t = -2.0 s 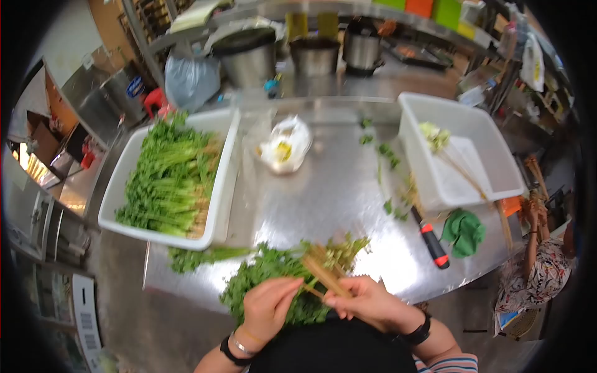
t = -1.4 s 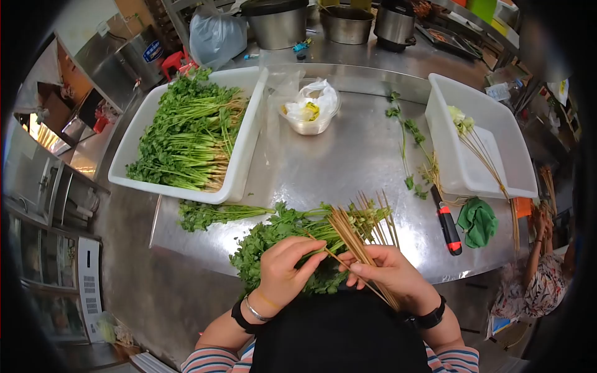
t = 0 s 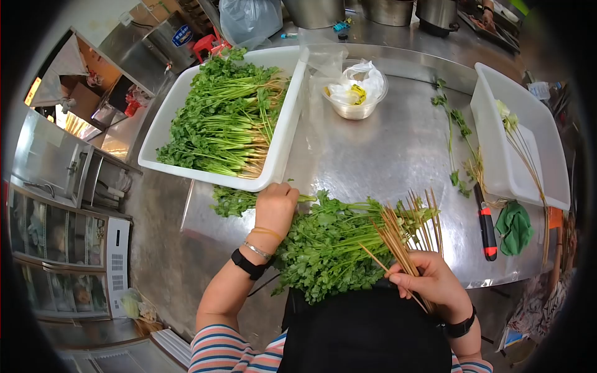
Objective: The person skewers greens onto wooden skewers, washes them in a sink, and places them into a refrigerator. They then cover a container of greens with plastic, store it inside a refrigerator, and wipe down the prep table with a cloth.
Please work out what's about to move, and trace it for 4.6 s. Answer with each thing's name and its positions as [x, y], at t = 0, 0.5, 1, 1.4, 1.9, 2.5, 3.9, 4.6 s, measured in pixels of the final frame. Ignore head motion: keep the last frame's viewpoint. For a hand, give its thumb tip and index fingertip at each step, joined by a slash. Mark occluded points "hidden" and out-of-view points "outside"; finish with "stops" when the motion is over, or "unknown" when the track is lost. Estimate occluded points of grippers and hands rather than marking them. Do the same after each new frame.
cilantro sprig: [252, 200] [290, 231] [339, 249] [343, 252] [343, 252] [352, 257] [369, 252] hidden
left hand: [291, 203]/[293, 195] [291, 221]/[291, 203] [339, 236]/[349, 229] [343, 241]/[350, 233] [341, 242]/[341, 233] [349, 251]/[350, 245] [354, 241]/[353, 235] [355, 244]/[352, 244]

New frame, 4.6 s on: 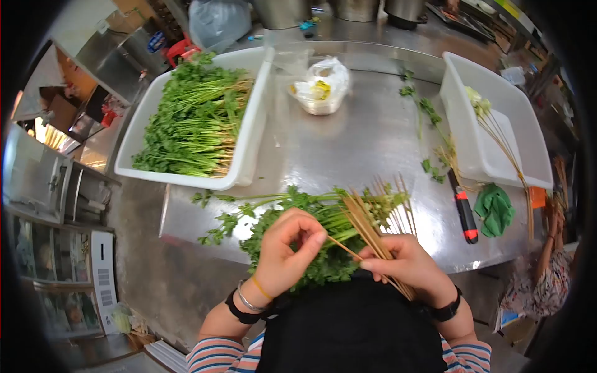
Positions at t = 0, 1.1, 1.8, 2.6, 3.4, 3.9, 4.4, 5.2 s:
bundle of wooden skewers with greens: [366, 231] [368, 228] [367, 234] [365, 233] [364, 235] [369, 232] [398, 232] [460, 199]
cilantro sprig: [243, 208] [274, 231] [313, 250] [320, 252] [343, 264] [350, 262] hidden hidden
left hand: [323, 233]/[319, 233] [274, 218]/[277, 202] [310, 238]/[316, 231] [318, 244]/[321, 237] [335, 257]/[344, 248] [342, 255]/[347, 248] [360, 293]/[370, 274] [451, 214]/[456, 205]
right hand: [364, 263]/[361, 263] [366, 262]/[364, 260] [366, 266]/[363, 267] [363, 263]/[361, 265] [362, 264]/[360, 266] [373, 265]/[369, 260] [410, 205]/[406, 224] unknown

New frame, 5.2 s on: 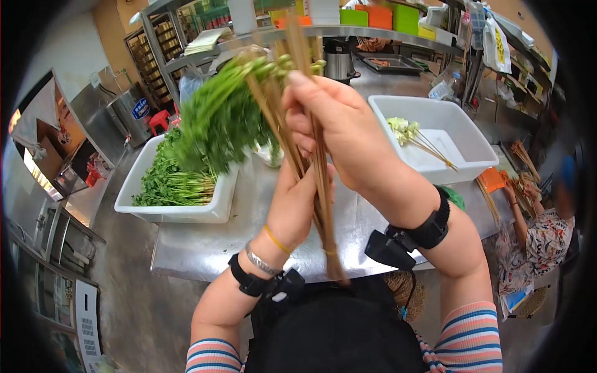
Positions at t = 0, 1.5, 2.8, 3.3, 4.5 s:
bundle of wooden skewers with greens: [289, 135] [277, 116] [282, 122] [299, 153] [299, 159]
left hand: [320, 163]/[327, 161] [296, 156]/[305, 141] [304, 154]/[298, 138] [315, 201]/[313, 183] [300, 197]/[309, 192]
right hand: [296, 80]/[293, 112] [308, 200]/[300, 193] [308, 202]/[302, 197] [319, 149]/[309, 146] [311, 158]/[302, 157]

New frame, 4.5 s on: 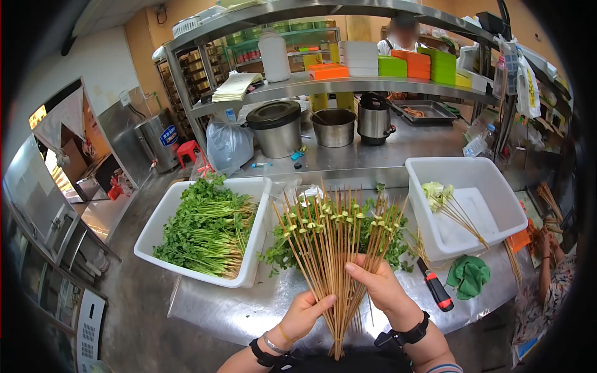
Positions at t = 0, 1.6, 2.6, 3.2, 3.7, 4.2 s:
bundle of wooden skewers with greens: [334, 256] [234, 205] [84, 332] [87, 312] [80, 345] [65, 283]
white plastic tub of cilantro: [207, 229] [207, 229] [207, 229] [160, 233] [169, 227] [173, 217]
left hand: [331, 294]/[340, 286] [220, 177]/[247, 158] [81, 331]/[79, 307] [99, 318]/[99, 311] [105, 361]/[106, 358] [76, 313]/[82, 312]
right hand: [348, 264]/[338, 257] [368, 304]/[361, 304] outside [182, 282]/[173, 265] [194, 276]/[194, 267] [199, 276]/[200, 270]

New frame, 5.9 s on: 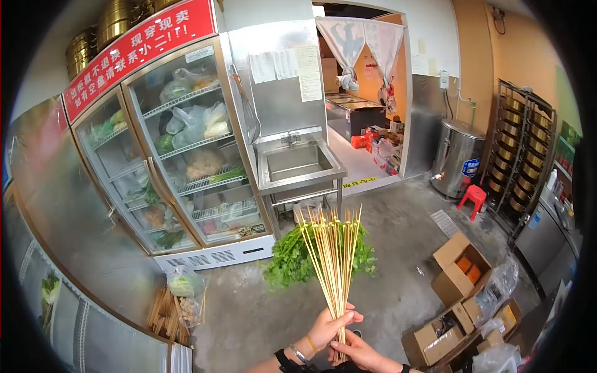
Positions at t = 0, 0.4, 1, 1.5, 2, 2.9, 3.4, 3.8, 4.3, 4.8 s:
bundle of wooden skewers with greens: [331, 261] [324, 171] [291, 138] [293, 146] [292, 147] [291, 142] [296, 142] [295, 142] stops
left hand: [349, 310]/[353, 306] [346, 195]/[345, 195] [298, 150]/[298, 149] [299, 153]/[298, 154] [297, 151]/[296, 152] [294, 145]/[294, 146] [299, 145]/[299, 147] [296, 145]/[297, 147] stops
right hand: [333, 340]/[330, 340] [347, 220]/[348, 229] [357, 161]/[356, 163] [314, 133]/[312, 132] [302, 146]/[300, 144] [323, 160]/[322, 159] stops

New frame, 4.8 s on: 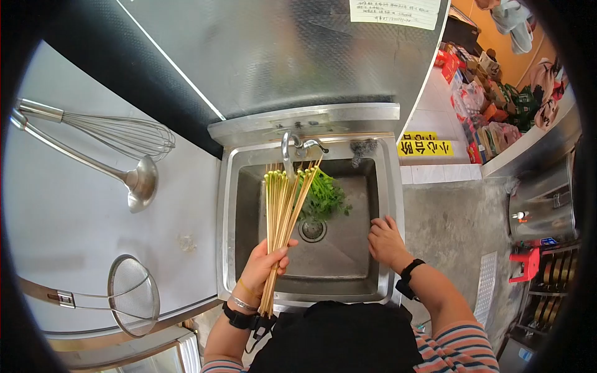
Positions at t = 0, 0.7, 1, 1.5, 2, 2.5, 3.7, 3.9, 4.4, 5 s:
bundle of wooden skewers with greens: [287, 207] [300, 213] [280, 221] [302, 205] [264, 220] [296, 212] [304, 205] [294, 200] [265, 220] [234, 241]
left hand: [286, 245]/[293, 240] [296, 256]/[302, 248] [277, 256]/[284, 251] [298, 244]/[303, 236] [267, 255]/[272, 249] [291, 252]/[296, 245] [296, 250]/[300, 238] [290, 239]/[296, 234] [267, 260]/[271, 253] [249, 305]/[251, 293]
right hand: [371, 243]/[372, 236] [371, 243]/[372, 236] [372, 241]/[372, 236] [371, 242]/[372, 235] [371, 243]/[372, 236] [372, 241]/[372, 237] [371, 243]/[372, 236] [371, 243]/[372, 236] [371, 241]/[372, 237] [332, 162]/[334, 158]

